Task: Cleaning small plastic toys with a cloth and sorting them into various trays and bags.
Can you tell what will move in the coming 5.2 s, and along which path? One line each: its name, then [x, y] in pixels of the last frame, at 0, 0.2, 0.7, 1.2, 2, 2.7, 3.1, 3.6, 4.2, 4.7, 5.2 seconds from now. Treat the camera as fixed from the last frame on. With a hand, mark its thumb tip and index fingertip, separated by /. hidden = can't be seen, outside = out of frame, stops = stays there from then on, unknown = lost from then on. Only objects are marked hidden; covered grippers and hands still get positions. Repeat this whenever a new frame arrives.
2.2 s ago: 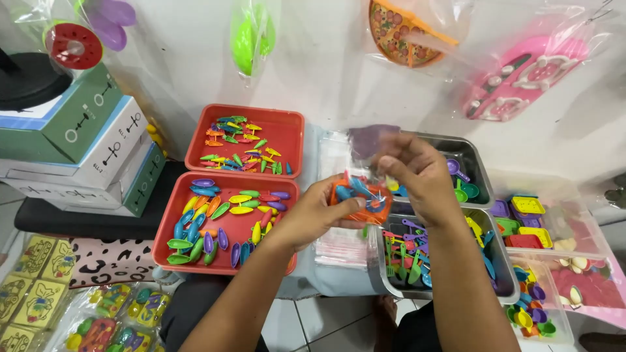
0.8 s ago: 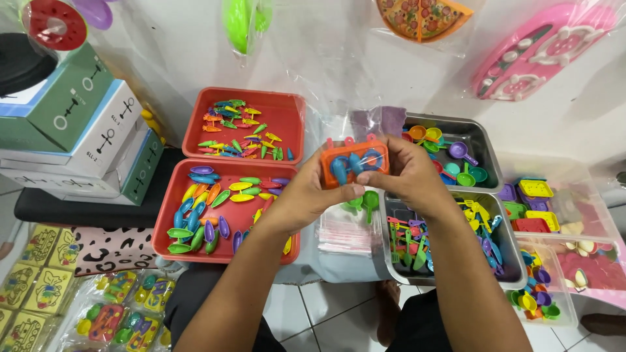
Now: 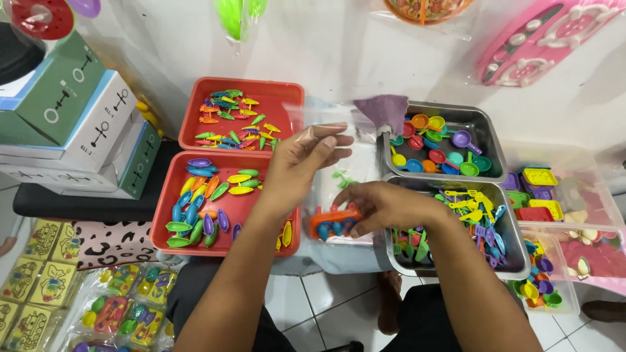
clear plastic bag with orange toy stove: [331, 196] [334, 187] [336, 184] [338, 189] [344, 196] [342, 197] [346, 205] [349, 203] [347, 199] [346, 196] [364, 174]
small green toy vegetable pair: [342, 180] [342, 180] hidden hidden [359, 217] [409, 141] [394, 139] [380, 144] [366, 141] [358, 159] [404, 133]
left hand: [332, 140]/[344, 126] [334, 147]/[342, 123] [339, 149]/[348, 133] [350, 153]/[359, 138] [338, 141]/[345, 130] [354, 156]/[360, 139] [365, 176]/[369, 153] [367, 176]/[368, 153] [348, 152]/[355, 138] [352, 151]/[357, 135] [361, 183]/[363, 173]
right hand: [362, 230]/[344, 205] [374, 174]/[363, 162] [345, 178]/[349, 167] [383, 128]/[387, 114] [365, 230]/[361, 221] [412, 148]/[413, 126] [400, 147]/[412, 127] [386, 151]/[396, 134] [372, 158]/[372, 138] [360, 185]/[355, 175] [393, 155]/[397, 138]

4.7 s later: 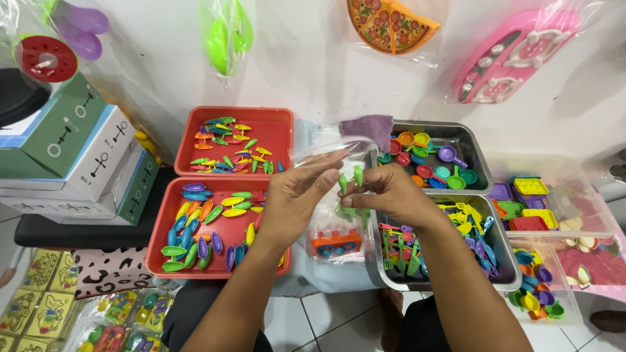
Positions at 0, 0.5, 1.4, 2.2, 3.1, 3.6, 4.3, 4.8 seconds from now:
clear plastic bag with orange toy stove: [337, 217] [354, 195] [365, 201] [365, 196] [361, 180] [361, 177] [363, 173] [349, 177]
small green toy vegetable pair: [350, 180] [391, 154] hidden [374, 199] [367, 185] [370, 195] [370, 200] [353, 197]
left hand: [339, 175]/[344, 159] [351, 204]/[353, 194] [354, 229]/[363, 203] [352, 222]/[360, 196] [360, 221]/[353, 170] [365, 221]/[359, 173] [369, 220]/[358, 163] [350, 180]/[348, 163]
right hand: [352, 206]/[347, 196] [381, 176]/[383, 160] [408, 148]/[405, 140] [374, 185]/[370, 166] [382, 180]/[380, 159] [381, 176]/[381, 154] [376, 181]/[376, 161] [359, 192]/[355, 167]

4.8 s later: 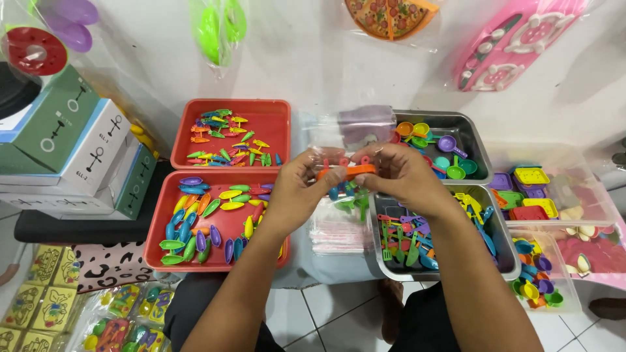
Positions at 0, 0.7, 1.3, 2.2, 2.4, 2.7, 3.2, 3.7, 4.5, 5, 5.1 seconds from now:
clear plastic bag with orange toy stove: [346, 168] [328, 206] [328, 206] [327, 219] [327, 220] [326, 223] [332, 218] [335, 215] [331, 211] [351, 180] [349, 175]
small green toy vegetable pair: [350, 189] [341, 236] [341, 236] [338, 240] [339, 242] [341, 244] [343, 248] [343, 250] [339, 240] [356, 205] [355, 199]
green toy pot: [345, 204] [345, 204] [350, 182] [360, 152] [345, 162] [331, 172] [334, 170] [319, 193] [316, 228] [345, 177] [341, 169]
left hand: [347, 172]/[345, 154] [331, 161]/[342, 151] [328, 157]/[335, 138] [359, 182]/[357, 159] [357, 182]/[356, 161] [358, 186]/[356, 163] [350, 175]/[349, 149] [325, 152]/[347, 147] [319, 147]/[342, 139] [353, 197]/[352, 171] [349, 187]/[347, 164]
right hand: [356, 184]/[352, 158] [369, 211]/[349, 191] [363, 184]/[361, 177] [375, 143]/[391, 157] [364, 151]/[373, 154] [357, 165]/[357, 156] [352, 191]/[361, 161] [360, 185]/[359, 172] [340, 232]/[327, 205] [366, 186]/[370, 141] [364, 187]/[368, 139]

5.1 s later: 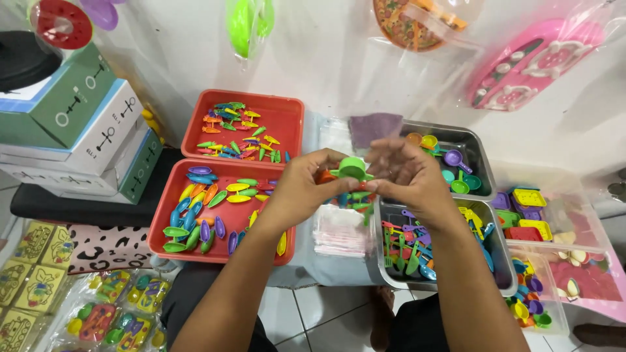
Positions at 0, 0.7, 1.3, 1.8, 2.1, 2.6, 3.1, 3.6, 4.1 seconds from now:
clear plastic bag with orange toy stove: [354, 176] [337, 168] [338, 168] [344, 169] [354, 185] [379, 188] [381, 187] [378, 190] [360, 184]
small green toy vegetable pair: [360, 200] [341, 183] [344, 183] [353, 196] [351, 206] [361, 216] [360, 215] [361, 219] [365, 213]
green toy pot: [352, 168] [327, 161] [325, 157] [332, 165] [341, 179] [353, 193] [351, 193] [352, 193] [345, 181]
green toy frying pan: [363, 206] [363, 206] [368, 176] [435, 147] [496, 129] [555, 108] [571, 116] [535, 138] [406, 183]
left hand: [354, 188]/[353, 165] [340, 176]/[336, 154] [342, 173]/[338, 154] [345, 173]/[343, 162] [351, 190]/[352, 179] [360, 207]/[365, 191] [360, 208]/[363, 191] [362, 208]/[366, 190] [356, 189]/[357, 172]
right hand: [368, 189]/[374, 143] [369, 197]/[366, 179] [370, 181]/[365, 174] [444, 125]/[427, 133] [481, 117]/[473, 117] [496, 132]/[505, 128] [488, 142]/[492, 133] [461, 142]/[454, 125] [377, 196]/[369, 157]

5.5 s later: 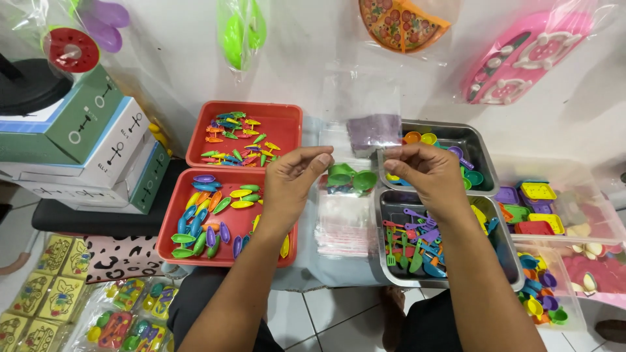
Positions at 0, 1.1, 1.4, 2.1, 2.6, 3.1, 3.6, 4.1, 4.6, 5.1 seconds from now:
clear plastic bag with orange toy stove: [352, 168] [355, 167] [367, 176] [371, 196] [365, 184] [352, 232] [250, 345] outside outside outside
small green toy vegetable pair: hidden hidden hidden hidden [381, 203] [370, 252] hidden hidden hidden hidden
green toy pot: [340, 175] [346, 168] [357, 177] [368, 195] [349, 174] [339, 222] [244, 335] outside outside outside
green toy frying pan: [364, 181] [370, 173] [384, 181] [391, 201] [383, 177] [370, 221] [262, 333] outside outside outside
left hand: [327, 159]/[330, 146] [333, 153]/[329, 134] [338, 161]/[339, 153] [376, 217]/[373, 169] [368, 198]/[359, 170] [357, 276]/[348, 255] outside/[246, 346] outside outside outside
right hand: [386, 166]/[389, 154] [391, 159]/[395, 150] [397, 160]/[404, 149] [387, 185]/[382, 175] [396, 229]/[379, 154] [374, 266]/[379, 213] outside/[306, 295] outside outside/[224, 351] outside/[240, 342]

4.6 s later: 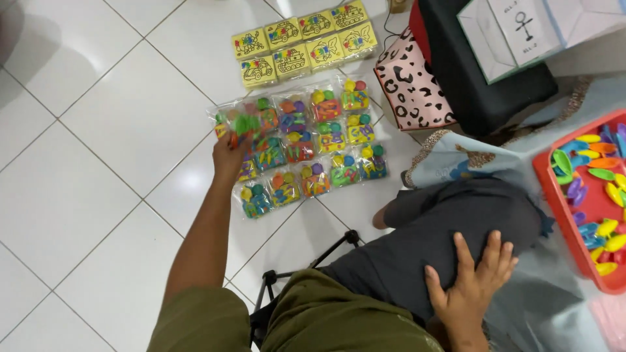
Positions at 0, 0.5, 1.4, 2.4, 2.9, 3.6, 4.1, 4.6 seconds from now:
clear plastic bag with orange toy stove: [238, 127] [265, 154] hidden hidden hidden hidden hidden hidden
green toy pot: [240, 123] [260, 146] hidden hidden hidden hidden hidden hidden
green toy frying pan: [251, 123] [271, 145] hidden hidden hidden hidden hidden hidden
left hand: [250, 141]/[244, 140] [264, 158]/[255, 158] [347, 137]/[344, 119] unknown
right hand: [428, 267]/[459, 236] [423, 266]/[448, 236] [528, 291]/[598, 296] outside outside outside outside outside

